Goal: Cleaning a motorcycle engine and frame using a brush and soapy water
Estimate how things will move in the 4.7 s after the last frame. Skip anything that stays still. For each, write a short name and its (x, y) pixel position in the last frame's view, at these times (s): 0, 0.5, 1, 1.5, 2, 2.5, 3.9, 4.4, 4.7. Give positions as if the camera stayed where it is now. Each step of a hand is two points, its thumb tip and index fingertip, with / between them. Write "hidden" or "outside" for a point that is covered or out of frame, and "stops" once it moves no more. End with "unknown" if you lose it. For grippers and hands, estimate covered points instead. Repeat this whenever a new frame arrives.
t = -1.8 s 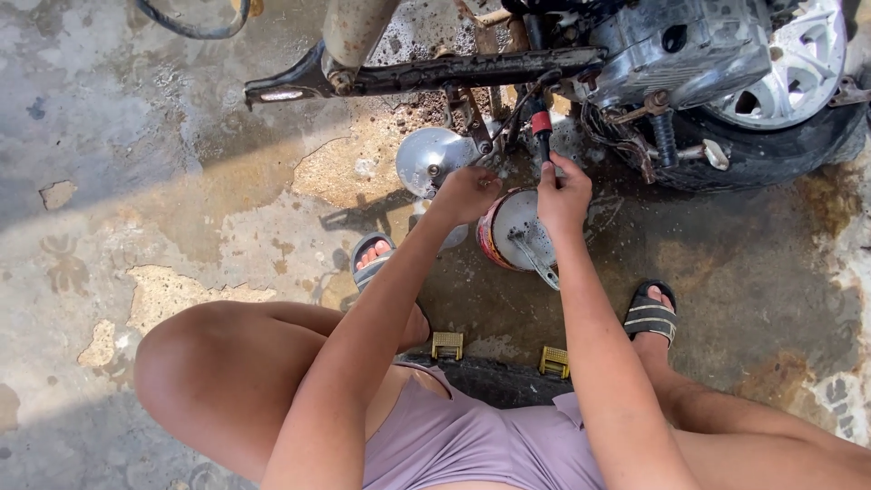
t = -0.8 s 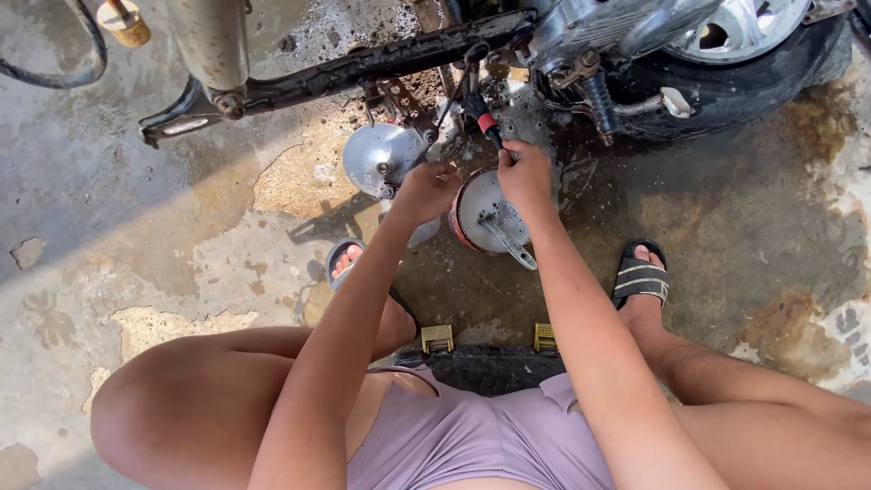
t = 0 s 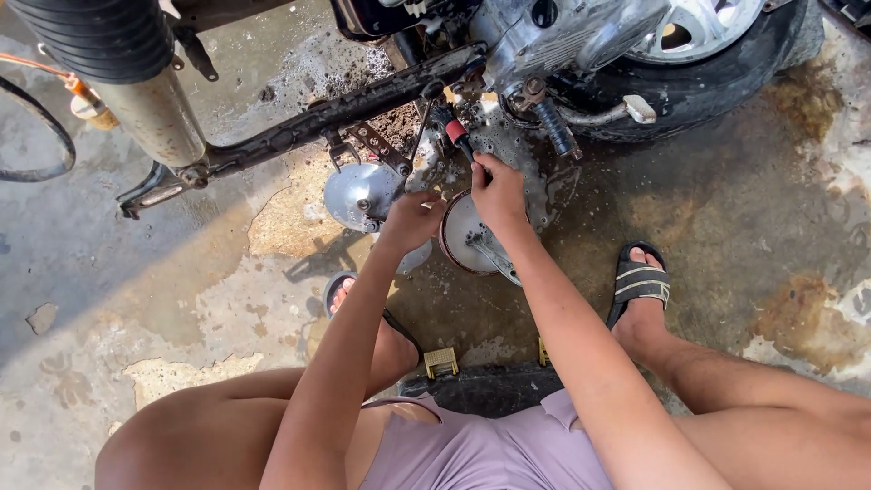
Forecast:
black detailing brush with red collar: (461, 140) (464, 152) (489, 174) (482, 241) (484, 238) (502, 246) (468, 147) (470, 134) (498, 157)
thin metal brake rod: (406, 177) (401, 177) (397, 182) (391, 212) (391, 212) (391, 212) (390, 192) (386, 190) (398, 186)
left hand: (445, 204)/(445, 200) (443, 202)/(444, 197) (435, 202)/(440, 198) (455, 212)/(450, 205) (450, 219)/(445, 218) (435, 231)/(428, 228) (384, 221)/(384, 205) (396, 233)/(398, 212) (420, 225)/(420, 210)
right hand: (476, 163)/(474, 154) (476, 169)/(474, 162) (517, 183)/(511, 183) (477, 251)/(480, 238) (472, 239)/(478, 231) (489, 250)/(485, 243) (459, 139)/(458, 135) (463, 128)/(460, 122) (493, 149)/(487, 144)

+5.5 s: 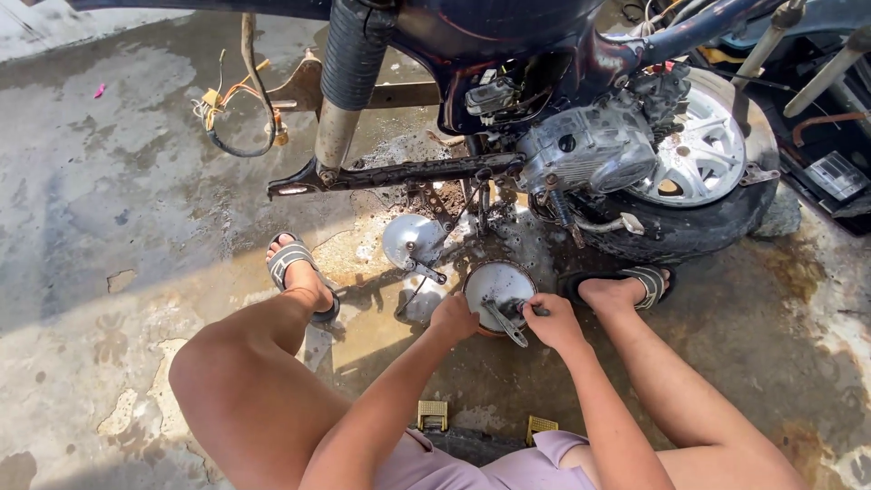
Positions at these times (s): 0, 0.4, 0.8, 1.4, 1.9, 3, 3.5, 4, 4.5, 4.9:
black detailing brush with red collar: (531, 309) (532, 307) (528, 301) (530, 301) (527, 277) outside outside (501, 13) outside outside
left hand: (479, 316)/(460, 308) (477, 316)/(461, 315) (475, 317)/(462, 318) (463, 303)/(456, 289) (409, 236)/(415, 215) (362, 217)/(376, 185) (373, 249)/(385, 215) (342, 218)/(354, 200) (347, 261)/(353, 254) (345, 237)/(358, 204)
right hand: (595, 284)/(595, 287) (524, 303)/(523, 307) (526, 296)/(526, 298) (588, 300)/(588, 296) (511, 280)/(515, 282) outside outside outside/(466, 9) outside outside

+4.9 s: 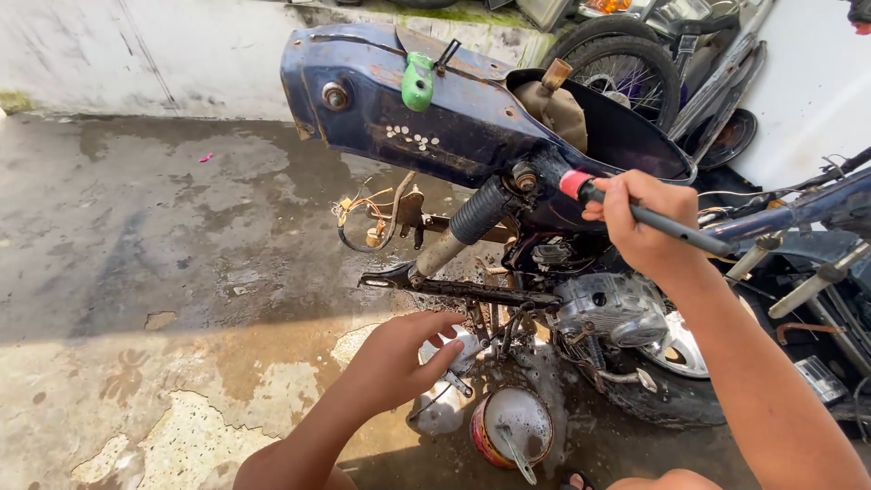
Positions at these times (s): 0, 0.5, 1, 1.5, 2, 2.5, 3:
black detailing brush with red collar: (629, 208) (610, 213) (664, 143) (649, 118) (626, 164) (482, 246) (436, 265)
left hand: (458, 348)/(465, 323) (451, 350)/(458, 319) (449, 349)/(456, 320) (444, 354)/(454, 320) (461, 346)/(471, 317) (436, 286)/(443, 261) (430, 273)/(437, 259)
right hand: (615, 180)/(602, 205) (589, 189)/(584, 216) (633, 125)/(622, 151) (610, 109)/(611, 138) (602, 141)/(592, 150) (474, 240)/(475, 236) (452, 375)/(430, 356)

